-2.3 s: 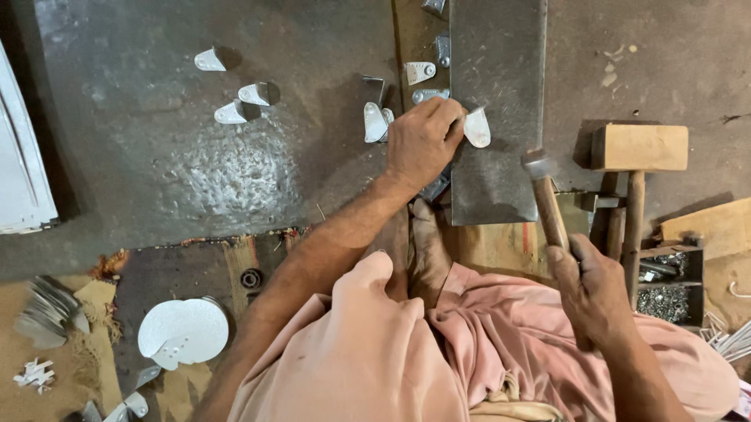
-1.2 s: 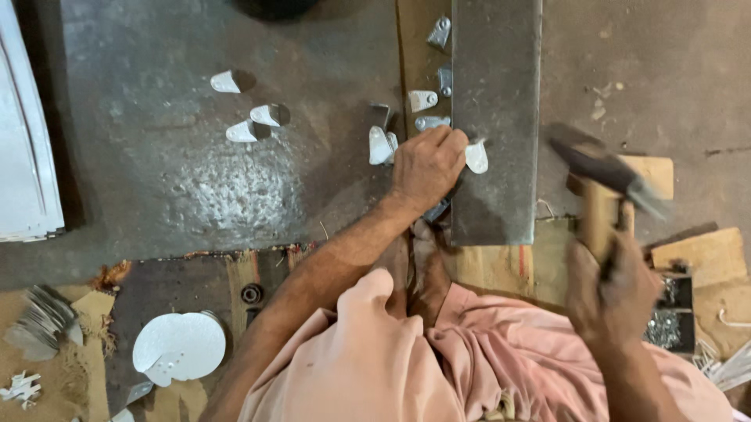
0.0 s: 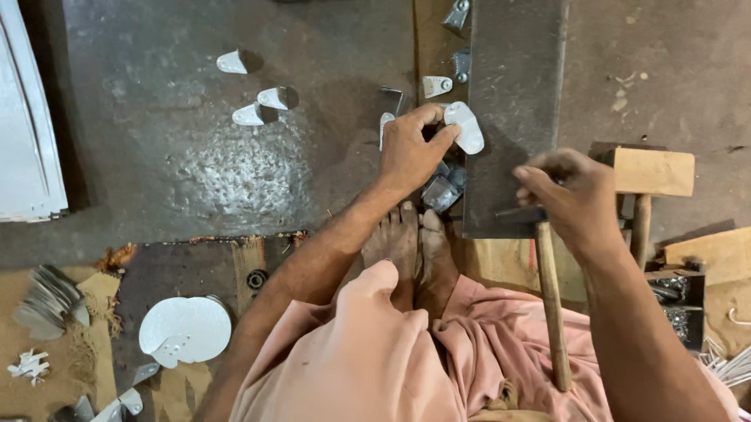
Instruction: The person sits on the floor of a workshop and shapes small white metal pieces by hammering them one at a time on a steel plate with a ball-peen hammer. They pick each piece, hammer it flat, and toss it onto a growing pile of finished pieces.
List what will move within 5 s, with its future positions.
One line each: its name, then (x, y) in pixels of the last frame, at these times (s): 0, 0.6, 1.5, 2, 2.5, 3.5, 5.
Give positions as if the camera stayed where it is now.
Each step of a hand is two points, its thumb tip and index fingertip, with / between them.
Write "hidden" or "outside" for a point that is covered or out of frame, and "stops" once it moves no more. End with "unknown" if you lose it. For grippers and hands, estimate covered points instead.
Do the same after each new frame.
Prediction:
steel hammer with wooden handle: (549, 281) (549, 281) (542, 210) (682, 311) (543, 285) (543, 285) (568, 254)
small white bent metal bracket: (465, 127) (496, 138) (497, 150) (496, 150) (417, 137) (281, 114) (281, 114)
small white bent metal bracket: (386, 127) (386, 127) (386, 127) (386, 127) (386, 127) (373, 119) (497, 149)
left hand: (455, 129)/(448, 117) (488, 137)/(479, 130) (479, 145)/(478, 142) (483, 142)/(475, 145) (350, 117)/(320, 79) (367, 130)/(362, 90) (494, 143)/(483, 136)
right hand: (522, 171)/(526, 169) (592, 203)/(589, 190) (545, 241)/(560, 240) (603, 265)/(594, 256) (571, 272)/(561, 265) (506, 173)/(504, 162) (568, 283)/(565, 289)

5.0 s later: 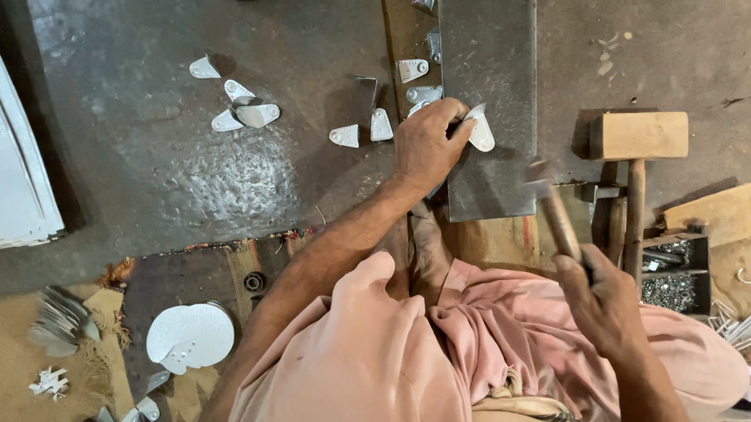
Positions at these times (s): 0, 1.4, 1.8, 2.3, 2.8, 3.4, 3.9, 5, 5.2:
steel hammer with wooden handle: (561, 229) (533, 203) (536, 262) (536, 262) (536, 262) (536, 262) (546, 229) (592, 238) (552, 231)
small white bent metal bracket: (479, 128) (481, 135) (468, 125) (451, 111) (442, 94) (478, 109) (480, 124) (481, 126) (405, 101)
left hand: (475, 123)/(463, 117) (468, 129)/(465, 126) (485, 123)/(497, 115) (444, 110)/(435, 98) (433, 98)/(426, 87) (468, 104)/(460, 98) (470, 117)/(462, 114) (471, 120)/(463, 121) (395, 106)/(386, 100)
right hand: (564, 258)/(563, 264) (532, 224)/(549, 224) (566, 255)/(553, 250) (552, 173)/(551, 180) (506, 133)/(504, 130) (557, 125)/(547, 129) (540, 256)/(560, 259) (535, 208)/(549, 215) (549, 235)/(546, 262)

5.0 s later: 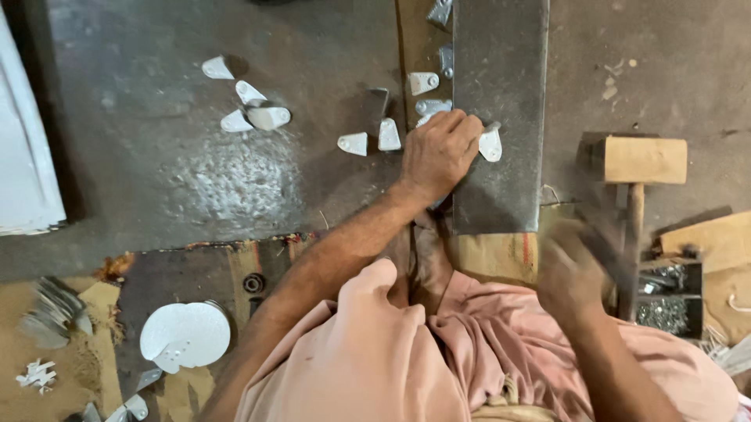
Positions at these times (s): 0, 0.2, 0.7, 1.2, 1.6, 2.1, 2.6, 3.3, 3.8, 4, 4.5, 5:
steel hammer with wooden handle: (593, 258) (552, 247) (540, 281) (540, 281) (540, 281) (553, 251) (538, 202) (537, 220) (538, 287) stops
small white bent metal bracket: (489, 142) (416, 114) (261, 98) stops
small white bent metal bracket: (353, 143) (356, 146) (362, 153) (427, 116) (484, 121) (487, 142) (487, 144) (486, 146) (482, 147) (462, 126) (467, 111) (492, 146)
left hand: (478, 135)/(471, 135) (405, 117)/(397, 110) (360, 151)/(370, 138) (415, 111)/(414, 102) (470, 119)/(464, 111) (475, 136)/(471, 130) (475, 140)/(471, 135) (470, 137)/(474, 131) (480, 136)/(484, 118) (459, 125)/(454, 117) (459, 113)/(451, 104) (484, 142)/(475, 135)
right hand: (536, 225)/(549, 233) (548, 251)/(544, 278) (589, 243)/(587, 233) (502, 164)/(513, 164) (541, 146)/(545, 154) (546, 276)/(562, 274) (546, 232)/(560, 215) (534, 237)/(540, 247) (589, 247)/(587, 235) (561, 198)/(558, 200) (490, 154)/(505, 153) (534, 264)/(555, 250)

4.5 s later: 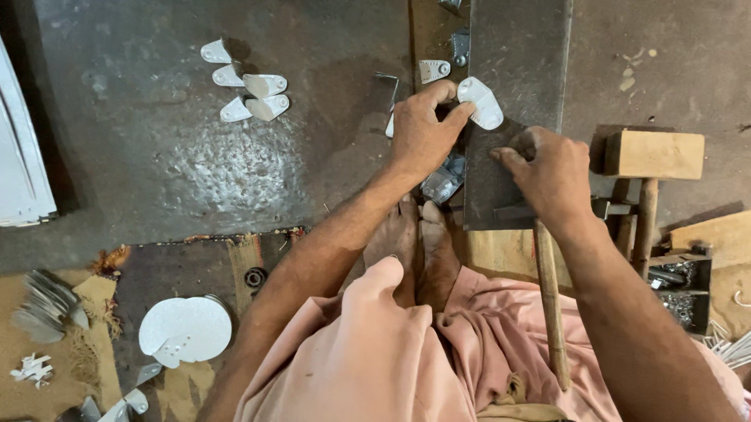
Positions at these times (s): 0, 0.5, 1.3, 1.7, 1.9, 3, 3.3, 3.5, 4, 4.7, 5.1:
steel hammer with wooden handle: (549, 287) (549, 287) (553, 206) (741, 255) (546, 214) (560, 280) stops
small white bent metal bracket: (480, 102) (506, 139) (504, 147) (505, 148) (496, 144) (278, 85) stops
small white bent metal bracket: (391, 125) (391, 125) (391, 125) (391, 125) (391, 125) (403, 140) (407, 151) (403, 149) (387, 145) (365, 145) (466, 189)
left hand: (472, 104)/(463, 94) (497, 134)/(488, 127) (488, 137)/(488, 135) (487, 136)/(481, 139) (469, 138)/(470, 134) (414, 158)/(385, 107) (411, 170)/(412, 118) (409, 166)/(406, 120) (396, 156)/(377, 108) (357, 137)/(361, 126) (464, 180)/(464, 168)
right hand: (502, 147)/(517, 146) (544, 261)/(564, 246) (553, 243)/(569, 231) (642, 288)/(644, 270) (540, 227)/(549, 239) (559, 188)/(554, 184) (519, 146)/(525, 144) (511, 143)/(518, 134) (556, 159)/(547, 152) (551, 184)/(540, 180) (469, 215)/(472, 217)

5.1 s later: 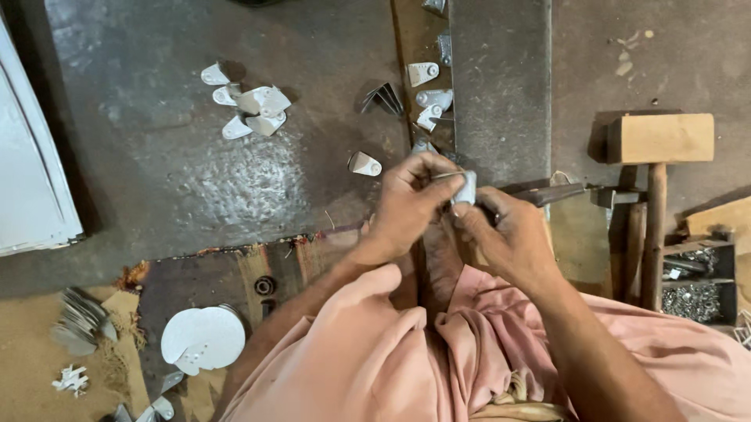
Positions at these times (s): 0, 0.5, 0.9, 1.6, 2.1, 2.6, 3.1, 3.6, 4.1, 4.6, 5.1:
steel hammer with wooden handle: (549, 252) (549, 252) (549, 263) (573, 201) (551, 186) (678, 240) (546, 278) (546, 278) (546, 278) (548, 258) (579, 193)
small white bent metal bracket: (462, 188) (483, 196) (495, 118) (498, 125) (496, 126) (498, 126) (491, 146) (452, 108) (473, 90) (489, 119) (491, 128)
left hand: (457, 179)/(456, 167) (468, 185)/(470, 172) (484, 113)/(475, 104) (485, 120)/(478, 117) (484, 123)/(479, 117) (483, 117)/(478, 118) (498, 123)/(523, 93) (447, 105)/(441, 91) (467, 91)/(458, 84) (482, 116)/(472, 109) (479, 119)/(471, 118)
right hand: (466, 213)/(470, 215) (492, 210)/(491, 210) (533, 286)/(567, 283) (571, 240)/(578, 232) (562, 236)/(573, 234) (589, 206)/(589, 211) (585, 259)/(579, 244) (542, 165)/(537, 155) (497, 140)/(517, 130) (545, 293)/(572, 291) (583, 225)/(592, 215)

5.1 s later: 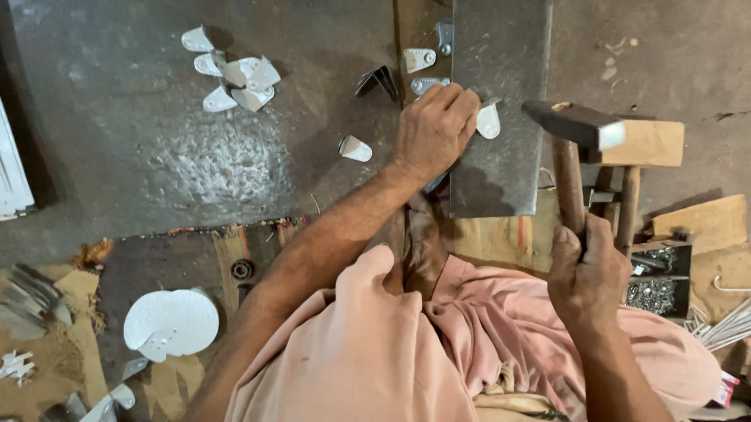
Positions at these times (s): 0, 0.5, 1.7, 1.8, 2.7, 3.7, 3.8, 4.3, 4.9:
steel hammer with wooden handle: (570, 188) (611, 189) (520, 257) (520, 257) (520, 257) (539, 233) (544, 226) (538, 176) (573, 179)
small white bent metal bracket: (488, 118) (487, 118) (290, 55) stops
small white bent metal bracket: (356, 149) (356, 149) (396, 140) (359, 133) (332, 110) (483, 111) (484, 112) (487, 120) (487, 121)
small white bent metal bracket: hidden hidden (409, 144) (369, 137) (372, 163) stops
left hand: (474, 110)/(467, 108) (473, 108)/(465, 108) (382, 152)/(378, 109) (372, 149)/(357, 115) (329, 86)/(321, 88) (470, 106)/(467, 94) (472, 107)/(467, 99) (472, 115)/(472, 111) (471, 116)/(469, 112)
right hand: (567, 220)/(574, 210) (590, 239)/(581, 242) (560, 244)/(551, 238) (557, 241)/(550, 237) (528, 184)/(534, 184) (536, 261)/(553, 261) (548, 258)/(552, 259) (550, 223)/(561, 206) (566, 220)/(583, 204)

